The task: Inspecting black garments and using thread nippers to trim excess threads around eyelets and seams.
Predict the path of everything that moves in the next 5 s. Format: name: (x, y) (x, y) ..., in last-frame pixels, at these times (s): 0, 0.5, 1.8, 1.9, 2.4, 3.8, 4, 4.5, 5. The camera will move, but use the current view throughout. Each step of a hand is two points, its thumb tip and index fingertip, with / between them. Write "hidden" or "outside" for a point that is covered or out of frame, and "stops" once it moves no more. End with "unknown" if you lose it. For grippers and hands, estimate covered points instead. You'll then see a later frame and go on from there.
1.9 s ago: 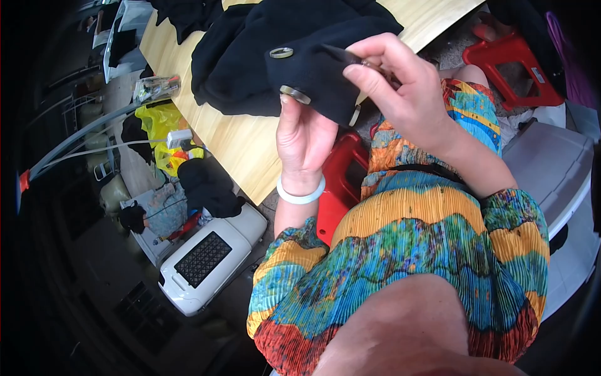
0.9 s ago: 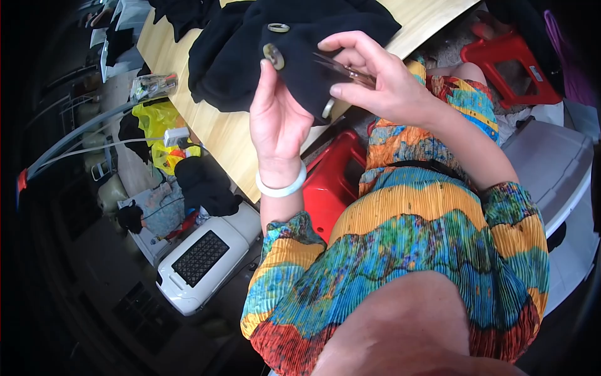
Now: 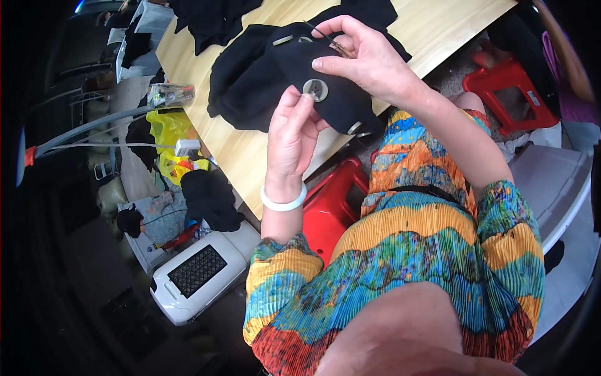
thread nippers: (333, 44) (354, 87) (366, 60) (365, 57) (367, 43) (366, 89) (375, 77) (352, 101) (369, 62)
black buttoned cardigan: (291, 70) (290, 72) (295, 71) (292, 74) (294, 75) (311, 69) (307, 70) (308, 71) (301, 75)
left hand: (299, 94)/(313, 80) (286, 103)/(308, 78) (290, 72)/(315, 66) (306, 92)/(323, 91) (299, 95)/(309, 92) (300, 94)/(309, 85) (295, 94)/(303, 82) (323, 102)/(329, 95) (309, 117)/(322, 94)
right hand: (318, 65)/(317, 37) (341, 101)/(320, 57) (345, 81)/(342, 58) (344, 78)/(339, 54) (356, 66)/(353, 47) (363, 98)/(369, 89) (363, 88)/(368, 72) (349, 107)/(347, 80) (364, 63)/(359, 44)

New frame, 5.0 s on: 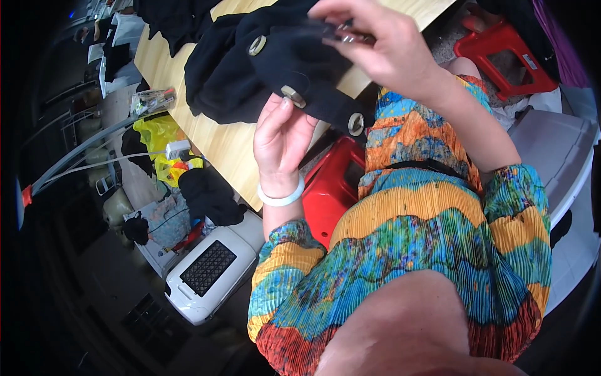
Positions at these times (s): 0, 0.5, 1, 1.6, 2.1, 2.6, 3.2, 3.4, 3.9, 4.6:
thread nippers: (340, 33) (342, 99) (339, 101) (322, 58) (355, 19) (335, 60) (346, 56) (346, 56) (346, 75) (338, 30)
black buttoned cardigan: (268, 58) (276, 57) (275, 57) (270, 57) (270, 61) (272, 54) (271, 63) (270, 64) (271, 61) (280, 59)
left hand: (282, 102)/(294, 75) (277, 105)/(276, 77) (289, 114)/(288, 88) (279, 97)/(284, 64) (241, 88)/(256, 57) (246, 66)/(271, 50) (263, 103)/(284, 66) (261, 105)/(285, 67) (280, 80)/(301, 71) (344, 130)/(340, 123)
right hand: (333, 35)/(325, 15) (341, 115)/(342, 98) (335, 113)/(336, 102) (308, 77)/(305, 50) (331, 30)/(326, 28) (323, 92)/(313, 61) (328, 92)/(317, 59) (328, 95)/(317, 61) (333, 91)/(324, 72) (318, 46)/(324, 18)

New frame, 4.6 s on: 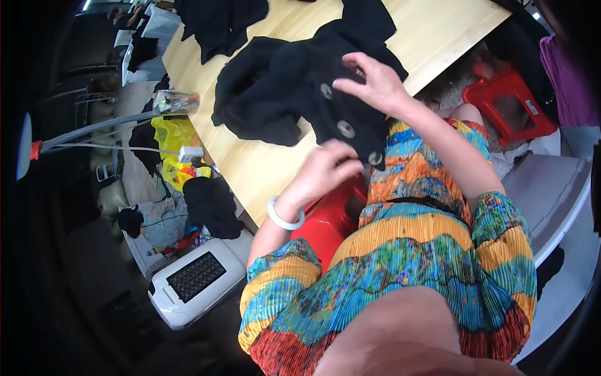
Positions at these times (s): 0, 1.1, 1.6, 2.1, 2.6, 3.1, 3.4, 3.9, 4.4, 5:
thread nippers: (359, 70) (450, 39) (477, 64) (478, 94) (455, 100) (450, 109) (446, 112) (473, 87) hidden hidden
black buttoned cardigan: (300, 89) (338, 92) (230, 78) hidden outside stops
left hand: (353, 163)/(349, 156) (243, 114)/(239, 101) unknown
right hand: (339, 83)/(348, 58) (432, 50)/(424, 41) (471, 65)/(460, 58) (473, 87)/(465, 82) (448, 97)/(442, 96) (443, 105)/(436, 103) (441, 107)/(435, 104) (464, 87)/(458, 90) (587, 249)/(585, 240) (493, 233)/(491, 242)

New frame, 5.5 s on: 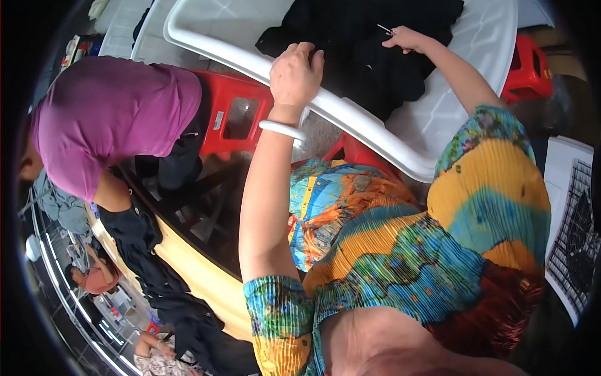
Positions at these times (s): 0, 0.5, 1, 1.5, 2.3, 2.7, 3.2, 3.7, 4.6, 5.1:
thread nippers: (387, 31) outside (217, 143) (364, 43) hidden hidden (238, 327) (228, 347) outside (229, 320)
black buttoned cardigan: (366, 52) (362, 47) (334, 131) (319, 130) (197, 368) outside (278, 332) (273, 312) outside (274, 355)
left hand: (320, 52)/(311, 49) (328, 81)/(280, 54) (275, 137)/(267, 115) (259, 212)/(245, 194) (228, 350)/(221, 341) (287, 359)/(282, 354) (296, 350)/(298, 353) (278, 321)/(279, 320) outside (261, 357)/(257, 346)
right hand: (383, 45)/(387, 41) outside (255, 221)/(230, 177) (373, 56)/(358, 42) (114, 243)/(104, 240) outside (240, 327)/(234, 327) (251, 279)/(229, 273) outside (241, 327)/(239, 323)

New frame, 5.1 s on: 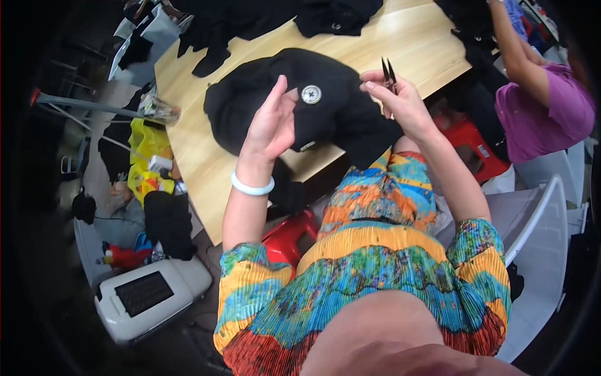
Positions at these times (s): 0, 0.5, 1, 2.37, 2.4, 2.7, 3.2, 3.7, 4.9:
thread nippers: (390, 79) (346, 87) (340, 90) (334, 116) (334, 116) (335, 115) (330, 103) (326, 91) (345, 109)
black buttoned cardigan: (300, 108) (290, 107) (286, 111) (311, 98) (312, 98) (315, 92) (309, 102) (298, 108) (299, 108)
left hand: (289, 78)/(317, 84) (305, 128)/(305, 91) (311, 122)/(300, 101) (318, 105)/(320, 105) (319, 105)/(321, 105) (326, 110)/(328, 108) (267, 111)/(273, 108) (273, 107)/(286, 107) (307, 131)/(302, 103)
right hand: (370, 86)/(364, 80) (328, 100)/(314, 81) (326, 96)/(313, 89) (345, 126)/(336, 137) (346, 125)/(336, 137) (344, 121)/(334, 132) (350, 112)/(337, 113) (317, 109)/(308, 91) (332, 129)/(327, 92)

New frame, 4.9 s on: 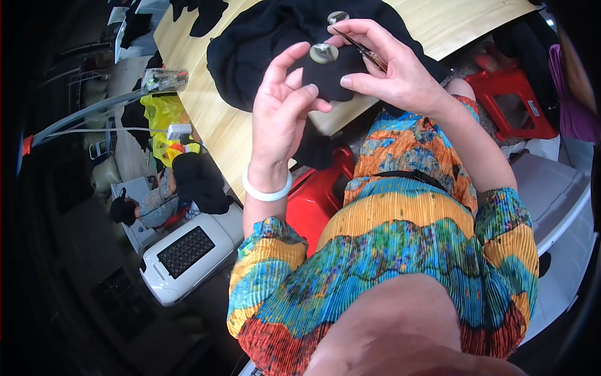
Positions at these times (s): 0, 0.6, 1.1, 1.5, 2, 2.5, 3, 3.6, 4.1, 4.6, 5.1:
thread nippers: (364, 51) (373, 37) (380, 38) (370, 52) (386, 71) (365, 77) (382, 16) (376, 1) (380, 13) (356, 56) (380, 44)
black buttoned cardigan: (300, 56) (302, 48) (303, 53) (297, 61) (303, 65) (310, 57) (305, 52) (308, 56) (304, 50) (309, 43) (303, 50)
left hand: (315, 85)/(306, 47) (318, 81)/(300, 54) (298, 70)/(304, 67) (300, 81)/(325, 83) (309, 104)/(318, 80) (309, 84)/(323, 78) (311, 60)/(324, 59) (320, 88)/(324, 66) (304, 86)/(311, 58) (302, 71)/(317, 69) (312, 88)/(322, 73)
right hand: (349, 78)/(337, 30) (349, 61)/(343, 29) (357, 62)/(350, 35) (351, 74)/(345, 51) (363, 92)/(353, 66) (354, 80)/(348, 69) (356, 34)/(348, 22) (344, 7)/outside (355, 28)/(348, 6) (341, 76)/(328, 42) (356, 49)/(347, 27)

